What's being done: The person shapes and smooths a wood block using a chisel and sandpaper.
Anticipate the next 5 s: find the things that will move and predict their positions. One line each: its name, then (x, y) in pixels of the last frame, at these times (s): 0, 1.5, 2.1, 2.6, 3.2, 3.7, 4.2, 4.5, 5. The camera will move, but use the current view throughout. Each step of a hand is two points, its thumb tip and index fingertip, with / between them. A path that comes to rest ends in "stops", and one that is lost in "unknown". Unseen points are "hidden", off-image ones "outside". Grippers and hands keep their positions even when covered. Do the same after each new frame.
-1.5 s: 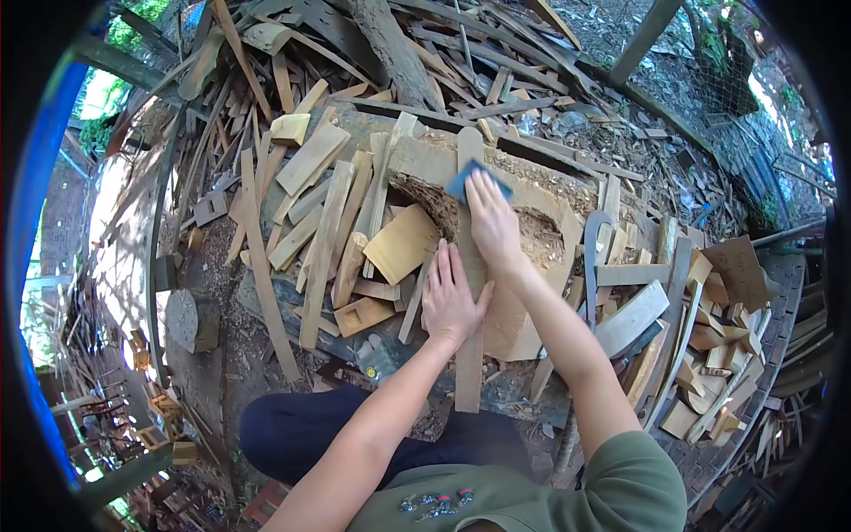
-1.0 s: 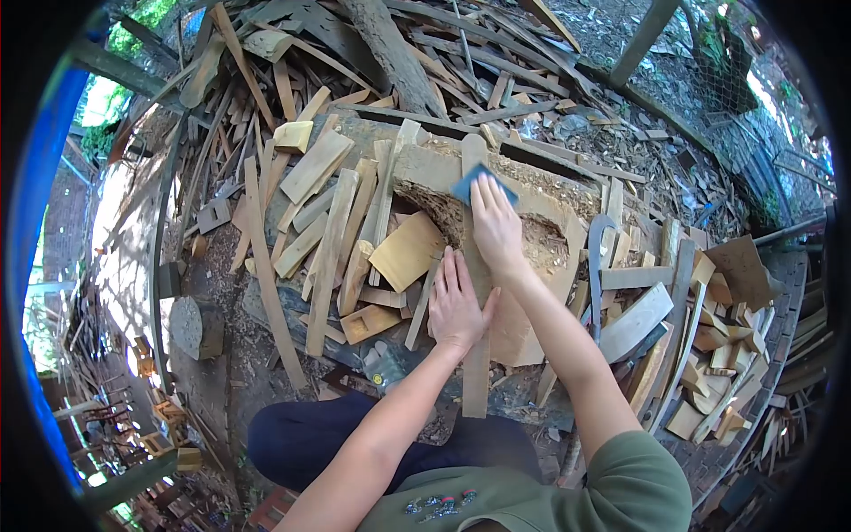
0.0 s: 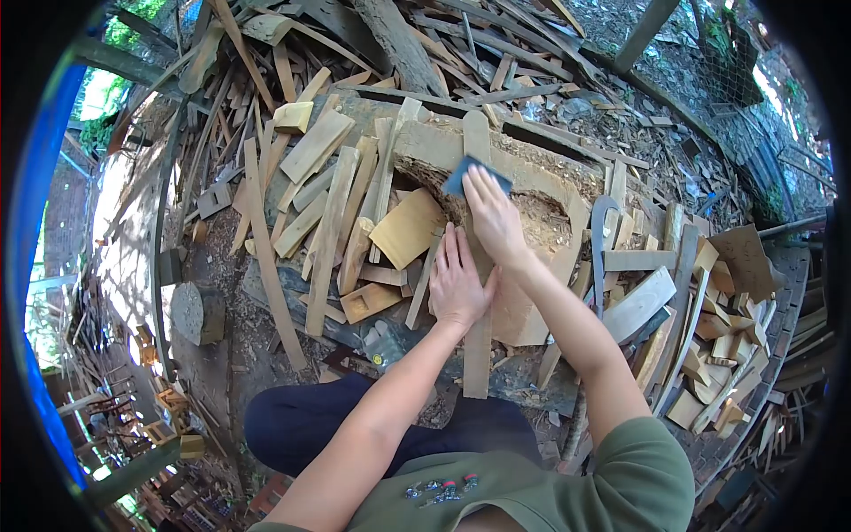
long flat wooden slat with a rounded end: (479, 253) (479, 250) (478, 253) (479, 252) (480, 258) (478, 260) (493, 331) (472, 342) (437, 336)
blue and dark gray sandpaper piece: (476, 180) (487, 169) (480, 188) (475, 153) (481, 191) (474, 203) (492, 324) (463, 332) (431, 307)
left hand: (496, 267)/(457, 231) (497, 265)/(457, 230) (496, 267)/(457, 230) (497, 266)/(457, 230) (495, 268)/(457, 231) (490, 360)/(475, 346) (468, 400)/(466, 382) (426, 401)/(433, 378) (360, 388)/(383, 369)
right hand: (481, 195)/(472, 169) (485, 188)/(482, 162) (481, 204)/(478, 178) (476, 170)/(470, 147) (484, 209)/(478, 186) (477, 218)/(476, 198) (501, 346)/(496, 318) (466, 348)/(460, 323) (449, 322)/(433, 301)

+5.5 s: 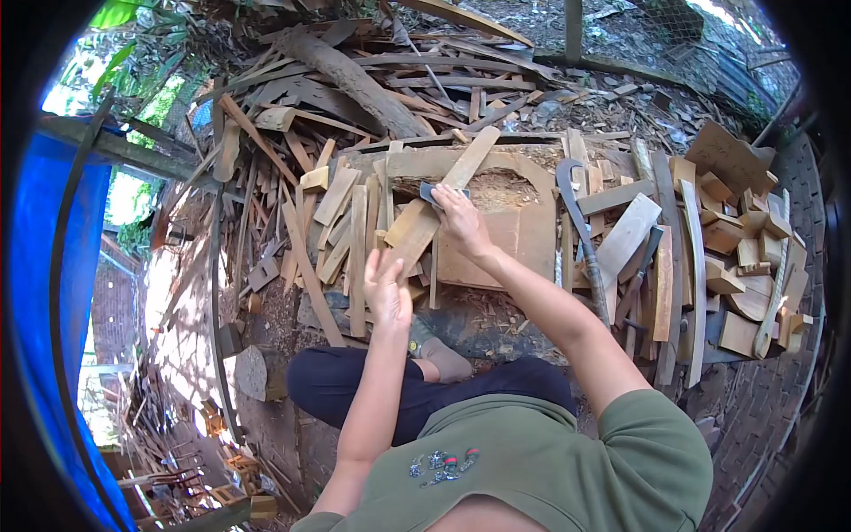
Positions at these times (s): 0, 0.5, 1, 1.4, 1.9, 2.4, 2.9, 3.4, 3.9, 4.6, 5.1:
long flat wooden slat with a rounded end: (428, 213) (384, 248) (379, 234) (376, 238) (376, 235) (375, 228) (377, 228) (382, 236) stops
blue and dark gray sandpaper piece: (436, 196) (392, 250) (398, 234) (377, 236) (379, 224) (398, 214) (429, 213) (454, 201) (406, 234) (422, 218) (426, 218)
left hand: (398, 261)/(376, 248) (282, 303)/(297, 272) (247, 262)/(260, 284) (249, 266)/(260, 287) (249, 264)/(262, 289) (246, 257)/(255, 279) (246, 257)/(255, 278) (250, 277)/(260, 297) (249, 270)/(261, 291) (255, 276)/(267, 300) (256, 273)/(266, 298)
right hand: (436, 209)/(435, 190) (411, 265)/(393, 237) (417, 252)/(401, 218) (400, 252)/(379, 228) (403, 235)/(386, 219) (427, 221)/(405, 207) (453, 226)/(437, 209) (467, 215)/(458, 198) (427, 248)/(410, 229) (443, 228)/(428, 213) (450, 229)/(435, 210)

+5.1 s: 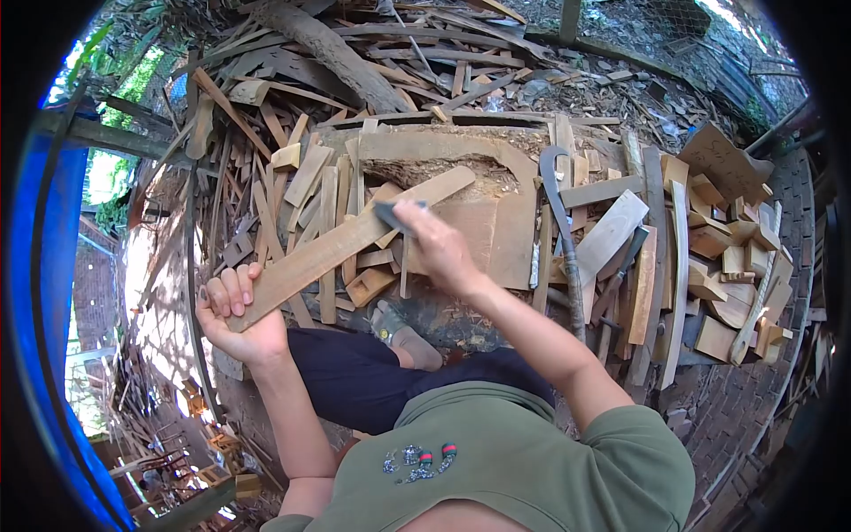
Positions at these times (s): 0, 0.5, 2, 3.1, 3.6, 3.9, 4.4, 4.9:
long flat wooden slat with a rounded end: (346, 239) (347, 239) (356, 231) (353, 239) (359, 267) (391, 239) (375, 244) (318, 226)
blue and dark gray sandpaper piece: (394, 215) (432, 186) (445, 184) (429, 188) (443, 218) (438, 186) (400, 256) (456, 176)
left hand: (212, 290)/(224, 317) (202, 285)/(224, 320) (201, 285)/(222, 315) (209, 289)/(226, 320) (173, 360)/(212, 401) (224, 361)/(273, 392) (231, 207)/(250, 175) (208, 256)/(224, 259)
right hand: (419, 227)/(403, 207) (444, 195)/(436, 179) (455, 187)/(450, 180) (442, 201)/(432, 182) (469, 216)/(443, 212) (464, 175)/(444, 175) (398, 254)/(398, 251) (454, 178)/(454, 179)

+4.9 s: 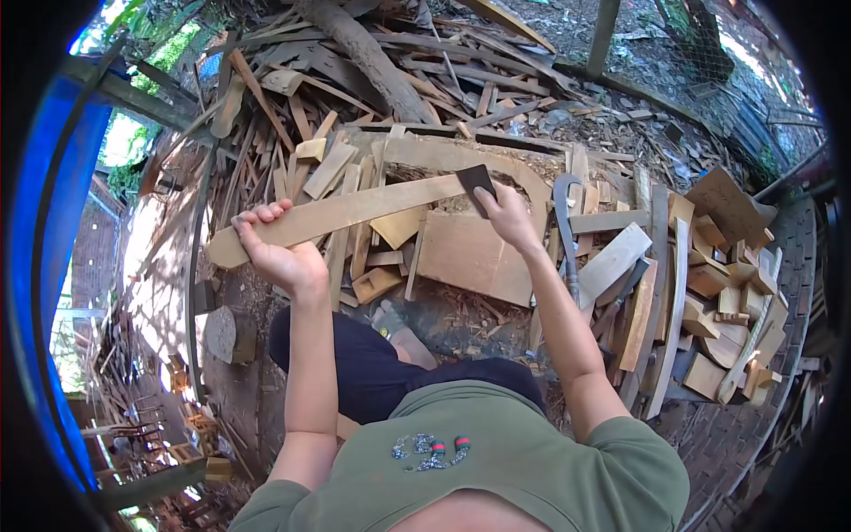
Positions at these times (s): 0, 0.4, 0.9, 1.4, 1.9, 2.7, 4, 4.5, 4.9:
long flat wooden slat with a rounded end: (348, 210) (350, 224) (352, 217) (350, 224) (347, 231) (356, 230) (355, 234) (357, 237) (361, 238)
blue and dark gray sandpaper piece: (477, 188) (403, 211) (411, 207) (413, 206) (398, 202) (398, 206) (423, 208) (430, 202) (446, 198)
left hand: (237, 220)/(253, 225) (243, 235)/(264, 238) (228, 230)/(249, 214) (211, 247)/(235, 247) (222, 251)/(240, 257) (223, 254)/(242, 261) (222, 259)/(243, 266) (220, 261)/(242, 268) (221, 269)/(247, 273)
right hand: (476, 189)/(474, 190) (422, 233)/(412, 210) (434, 224)/(420, 205) (426, 220)/(415, 205) (410, 216)/(396, 198) (419, 223)/(402, 206) (438, 222)/(429, 208) (447, 218)/(435, 202) (447, 199)/(442, 194)

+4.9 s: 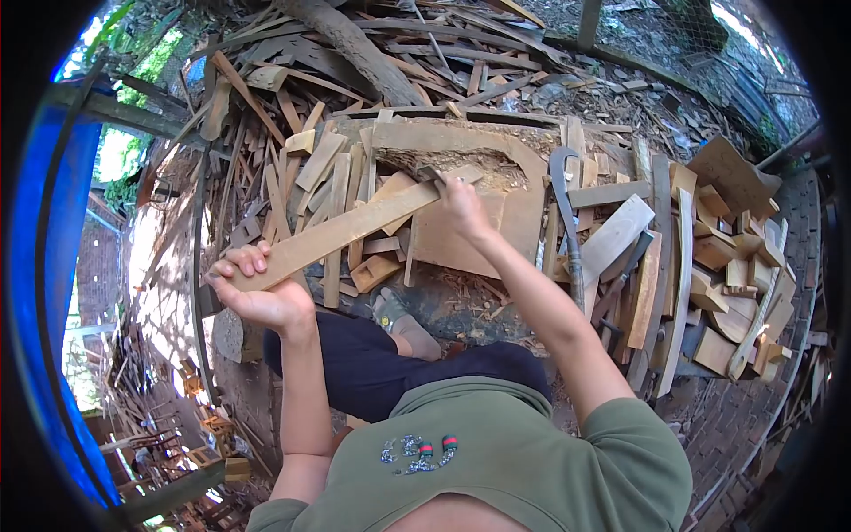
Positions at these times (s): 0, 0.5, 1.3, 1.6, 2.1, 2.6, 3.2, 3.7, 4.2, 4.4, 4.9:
long flat wooden slat with a rounded end: (344, 229) (350, 220) (356, 215) (355, 213) (356, 215) (352, 214) (349, 213) (357, 210) stops
blue and dark gray sandpaper piece: (435, 180) (430, 176) (448, 177) (465, 164) (435, 172) (461, 163) (432, 175) (421, 185) (468, 172) (432, 182) (467, 174)
left hand: (206, 273)/(232, 275) (206, 265)/(230, 270) (205, 265)/(231, 269) (208, 260)/(229, 267) (206, 258)/(229, 265) (207, 261)/(229, 267) (206, 254)/(228, 260) stops
right hand: (436, 180)/(431, 176) (445, 190)/(439, 180) (459, 187)/(457, 186) (472, 174)/(471, 177) (449, 180)/(445, 176) (464, 169)/(462, 173) (437, 176)/(429, 167) (436, 197)/(428, 182) (475, 181)/(469, 176) (451, 192)/(444, 184) (472, 191)/(469, 172)

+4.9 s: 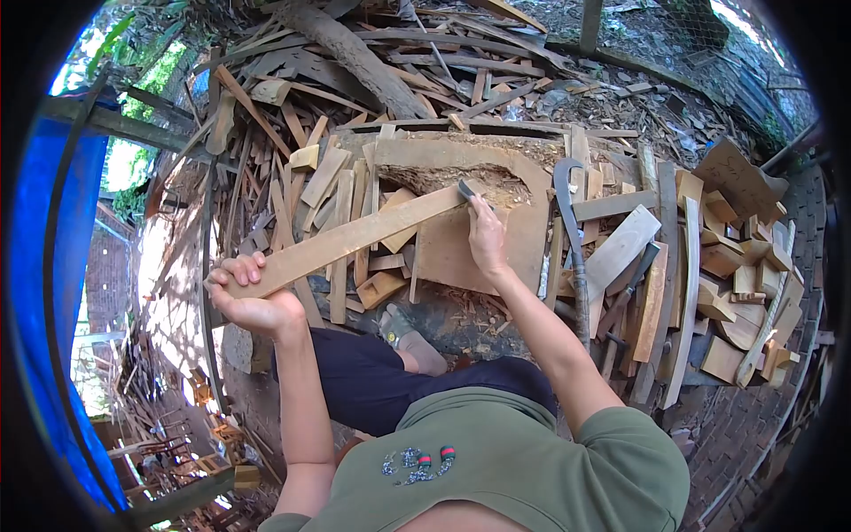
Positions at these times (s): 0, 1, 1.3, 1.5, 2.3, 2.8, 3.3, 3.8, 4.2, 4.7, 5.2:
long flat wooden slat with a rounded end: (352, 235) (346, 243) (347, 240) (347, 245) (344, 250) (344, 250) (342, 256) (347, 258) (379, 245) (383, 204) (340, 225)
blue and dark gray sandpaper piece: (468, 193) (456, 192) (416, 209) (456, 190) (374, 231) (327, 256) (399, 219) (471, 201) (443, 222) (414, 235) (432, 208)
left hand: (208, 278)/(227, 285) (209, 281)/(228, 286) (211, 279)/(228, 284) (215, 285)/(230, 291) (214, 292)/(233, 297) (214, 291)/(232, 297) (217, 298)/(234, 303) (215, 307)/(236, 309) (224, 295)/(241, 295) (297, 238)/(287, 184) (228, 244)/(243, 250)
right hand: (474, 209)/(471, 190) (468, 203)/(464, 196) (432, 219)/(424, 210) (467, 200)/(461, 194) (398, 247)/(379, 227) (356, 271)/(332, 251) (419, 233)/(404, 216) (457, 215)/(455, 211) (464, 216)/(447, 211) (414, 239)/(422, 228) (428, 220)/(419, 212)

